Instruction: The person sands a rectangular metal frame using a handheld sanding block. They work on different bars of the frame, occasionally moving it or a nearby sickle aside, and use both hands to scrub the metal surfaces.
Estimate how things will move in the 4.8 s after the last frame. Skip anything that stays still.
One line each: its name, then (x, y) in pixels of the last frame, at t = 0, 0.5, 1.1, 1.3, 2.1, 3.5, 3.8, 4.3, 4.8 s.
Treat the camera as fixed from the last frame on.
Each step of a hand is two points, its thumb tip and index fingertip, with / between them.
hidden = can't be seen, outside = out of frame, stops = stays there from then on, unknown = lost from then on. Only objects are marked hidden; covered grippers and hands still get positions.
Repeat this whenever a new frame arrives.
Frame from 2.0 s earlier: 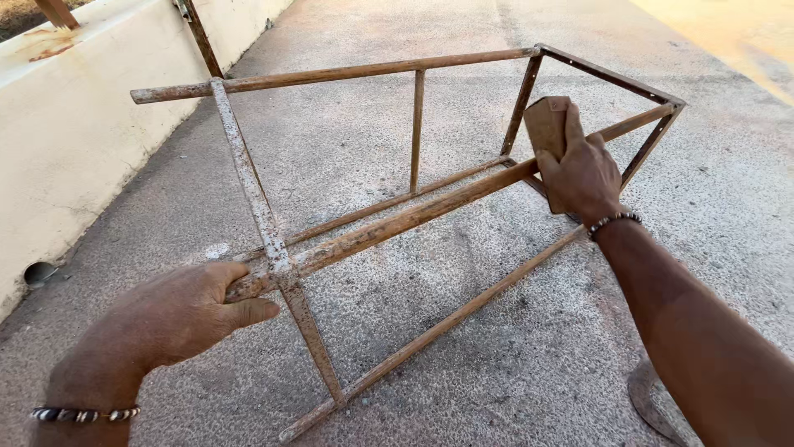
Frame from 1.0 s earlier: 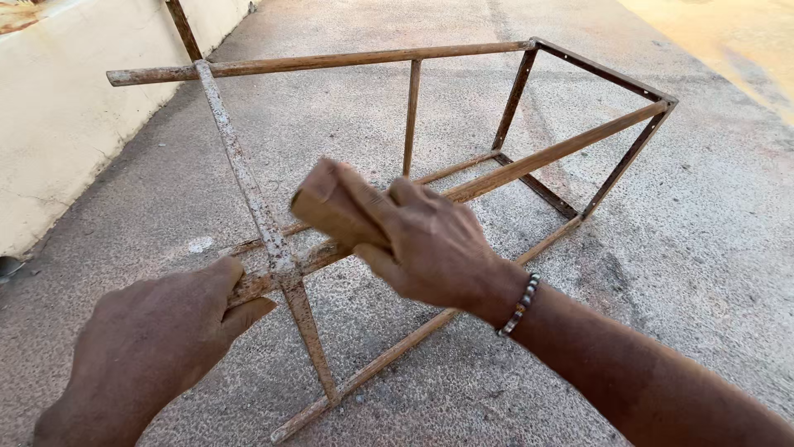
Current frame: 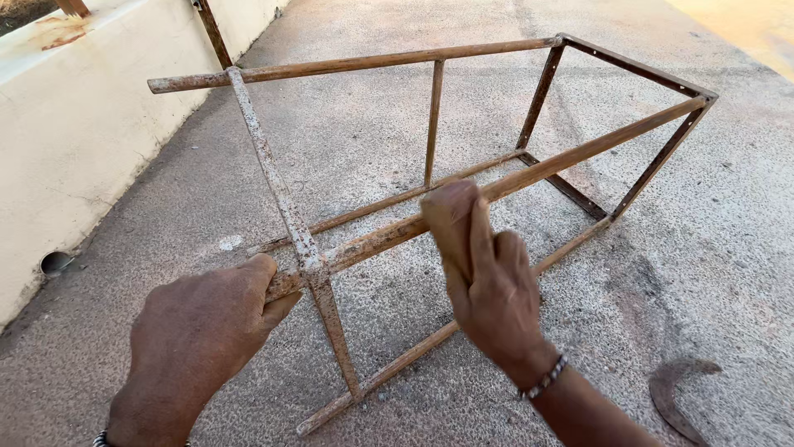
brown rectangular sanding block: (457, 231) (533, 178) (442, 188) (424, 192) (430, 215) (470, 141) (429, 252) (407, 274) (431, 247)
left hand: (298, 309)/(261, 311) (296, 307)/(256, 302) (293, 303)/(259, 301) (294, 303)/(259, 294) (290, 301)/(256, 299) (291, 298)/(258, 295) (293, 302)/(257, 295) (294, 300)/(259, 289) (287, 304)/(256, 295)
right hand: (463, 248)/(501, 193) (510, 196)/(559, 145) (440, 217)/(452, 153) (424, 228)/(432, 165) (417, 241)/(446, 180) (461, 164)/(491, 96) (426, 261)/(463, 216) (400, 282)/(431, 245) (429, 256)/(462, 216)

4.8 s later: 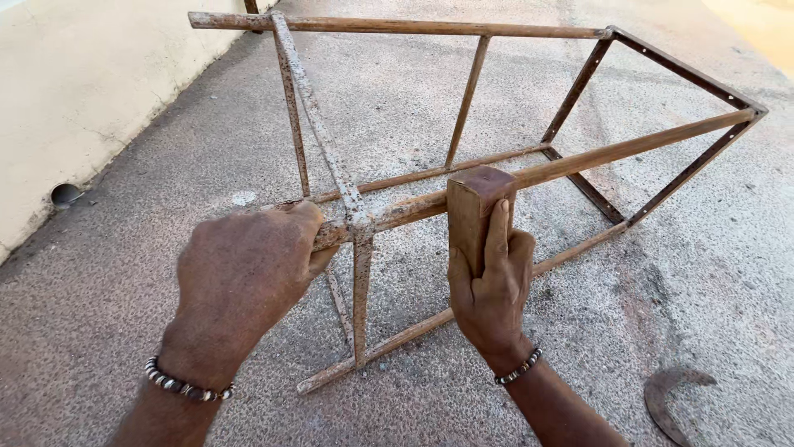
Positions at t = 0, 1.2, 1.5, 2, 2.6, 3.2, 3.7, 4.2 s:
brown rectangular sanding block: (478, 221) (618, 150) (597, 159) (655, 139) (554, 195) (546, 187) (589, 153) (633, 157)
left hand: (326, 259)/(294, 246) (324, 262)/(288, 248) (321, 261)/(284, 250) (318, 271)/(282, 264) (325, 267)/(285, 264) (317, 270)/(285, 257) (315, 268)/(282, 265) (327, 254)/(295, 250)
right hand: (472, 230)/(520, 191) (584, 169)/(664, 126) (574, 169)/(646, 126) (622, 156)/(701, 115) (543, 198)/(624, 177) (532, 200)/(608, 168) (571, 169)/(636, 125) (604, 168)/(674, 115)

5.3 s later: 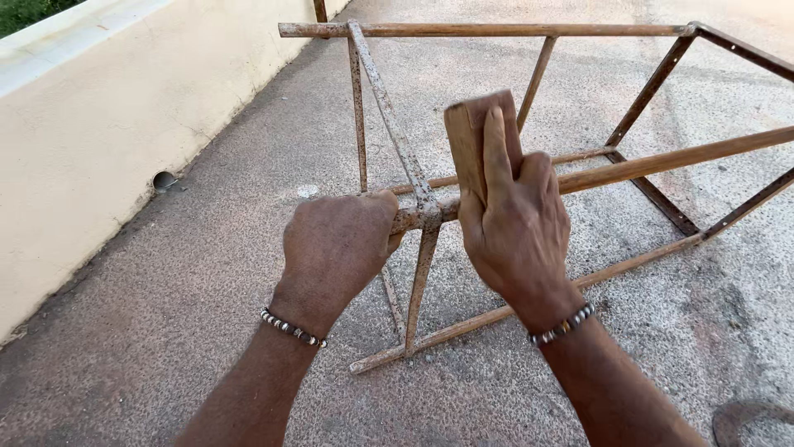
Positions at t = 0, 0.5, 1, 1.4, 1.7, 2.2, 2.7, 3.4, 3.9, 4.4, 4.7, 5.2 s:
brown rectangular sanding block: (481, 151) (462, 164) (551, 165) (506, 157) (521, 225) (519, 226) (549, 221) (486, 163) (560, 148) (630, 164) (585, 162) (535, 145)
left hand: (394, 236)/(372, 230) (392, 237)/(367, 231) (392, 241)/(363, 235) (389, 242)/(368, 233) (385, 237)/(364, 234) (383, 239)/(365, 230) (381, 237)/(366, 230) (383, 243)/(363, 231) (384, 244)/(363, 232) (386, 243)/(361, 237) stops
right hand: (462, 205)/(494, 130) (453, 206)/(481, 139) (542, 181)/(575, 111) (500, 184)/(507, 121) (502, 239)/(502, 159) (501, 233)/(498, 164) (532, 229)/(525, 157) (490, 184)/(484, 118) (550, 162)/(546, 100) (606, 183)/(639, 114) (571, 193)/(583, 120) (540, 165)/(551, 96)

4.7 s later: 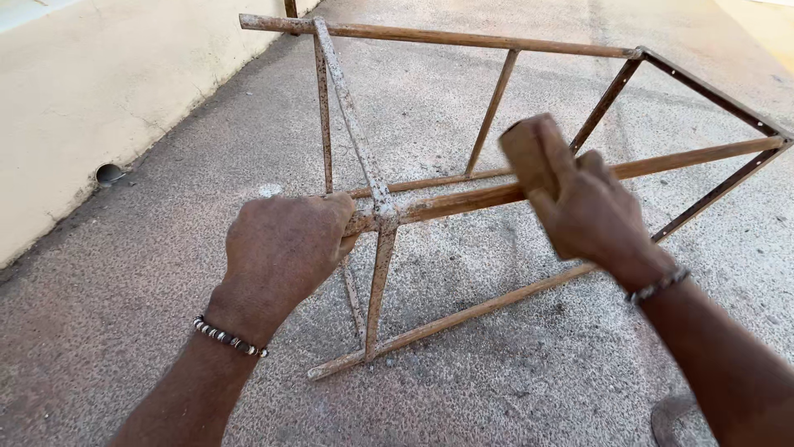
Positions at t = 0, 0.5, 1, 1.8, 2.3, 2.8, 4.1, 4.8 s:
brown rectangular sanding block: (541, 174) (496, 155) (503, 150) (523, 218) (550, 211) (522, 214) (705, 159) (627, 183)
left hand: (343, 245)/(319, 237) (341, 247)/(316, 238) (345, 244)/(321, 238) (345, 253)/(317, 237) (339, 248)/(315, 238) (343, 249)/(314, 234) (332, 260)/(296, 245) (342, 250)/(308, 233)
right hand: (528, 202)/(541, 134) (500, 174)/(513, 108) (499, 170)/(517, 108) (525, 239)/(546, 172) (543, 222)/(587, 162) (522, 236)/(561, 178) (677, 156)/(768, 150) (593, 190)/(679, 158)

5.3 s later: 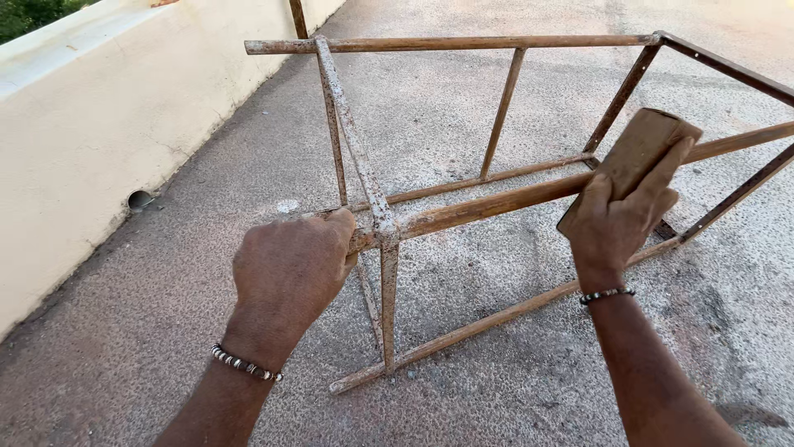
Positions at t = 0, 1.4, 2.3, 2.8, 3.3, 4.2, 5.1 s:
brown rectangular sanding block: (629, 171) (524, 159) (508, 223) (482, 237) (462, 226) (435, 227) (644, 163)
left hand: (352, 255)/(325, 245) (346, 250)/(331, 241) (347, 251)/(330, 239) (346, 257)/(329, 243) (344, 251)/(330, 243) (345, 256)/(329, 244) (340, 268)/(315, 247)
right hand: (587, 185)/(671, 144) (497, 196)/(543, 141) (491, 237)/(540, 194) (472, 248)/(512, 199) (458, 248)/(480, 187) (452, 256)/(461, 194) (620, 173)/(699, 128)

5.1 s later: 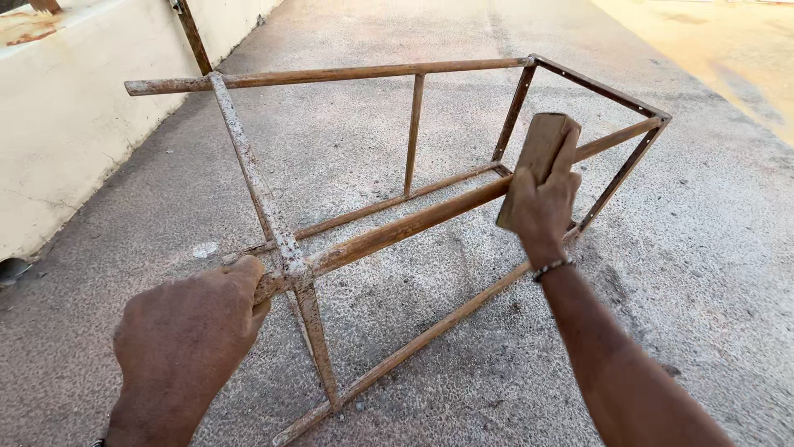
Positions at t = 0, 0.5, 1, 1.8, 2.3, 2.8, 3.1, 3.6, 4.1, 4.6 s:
brown rectangular sanding block: (538, 169) (576, 158) (569, 156) (487, 214) (458, 221) (421, 226) (484, 188) (362, 227) (491, 164) (455, 182)
left hand: (266, 311)/(236, 294) (270, 309)/(237, 289) (269, 305)/(235, 294) (266, 310)/(235, 276) (258, 299)/(227, 296) (255, 292)/(236, 281) (247, 286)/(235, 284) (257, 290)/(243, 287) (249, 309)/(224, 287) (232, 309)/(210, 310)
right hand: (521, 180)/(575, 135) (556, 156)/(600, 144) (549, 164)/(607, 124) (467, 220)/(525, 192) (445, 236)/(488, 200) (412, 242)/(456, 207) (455, 211)/(498, 169) (351, 256)/(365, 198) (478, 194)/(502, 139) (460, 209)/(458, 155)

